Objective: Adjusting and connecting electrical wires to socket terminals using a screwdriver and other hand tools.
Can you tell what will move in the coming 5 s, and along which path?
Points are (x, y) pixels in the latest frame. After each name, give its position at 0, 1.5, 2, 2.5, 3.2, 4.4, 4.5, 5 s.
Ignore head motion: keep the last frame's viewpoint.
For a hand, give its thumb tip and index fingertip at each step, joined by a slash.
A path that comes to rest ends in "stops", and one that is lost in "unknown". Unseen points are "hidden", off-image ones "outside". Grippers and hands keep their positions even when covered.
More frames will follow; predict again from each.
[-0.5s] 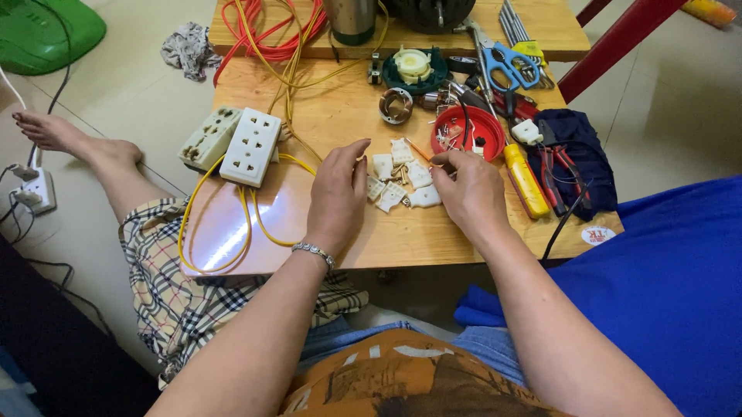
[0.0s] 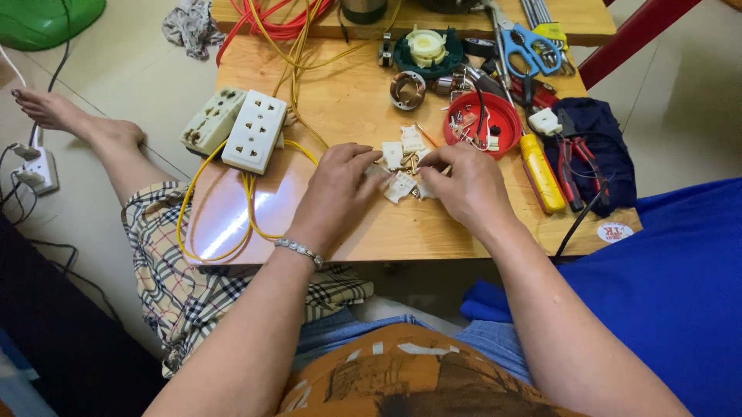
white plastic plug half: (376, 174) (364, 135) stops
left hand: (382, 178)/(381, 156) (364, 161)/(371, 149) (369, 167)/(369, 158) (372, 161)/(366, 156) (381, 163)/(376, 158) (405, 135)/(391, 140) (403, 132)/(392, 141) (411, 139)/(411, 143)
right hand: (423, 174)/(423, 165) (412, 175)/(417, 161) (430, 165)/(432, 154) (448, 159)/(458, 150) (403, 181)/(410, 164) (410, 155)/(410, 141) (411, 154)/(409, 142) (418, 151)/(421, 144)

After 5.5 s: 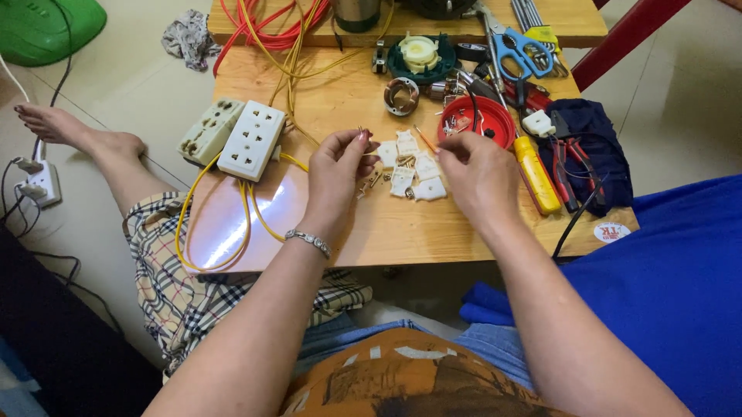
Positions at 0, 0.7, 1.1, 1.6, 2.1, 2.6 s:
small orange screwdriver: (428, 142) (444, 149) (416, 137) (412, 151) stops
small brass plug pin: (365, 137) (372, 126) (356, 124) (362, 137) (365, 140) (368, 139)
left hand: (366, 135)/(366, 135) (370, 133)/(371, 118) (356, 127)/(356, 114) (354, 127)/(364, 122) (358, 126)/(370, 120) (364, 132)/(374, 123)
right hand: (440, 156)/(439, 148) (451, 169)/(454, 162) (430, 149)/(426, 151) (428, 158)/(428, 166) (427, 159)/(429, 171) (430, 157)/(430, 164)

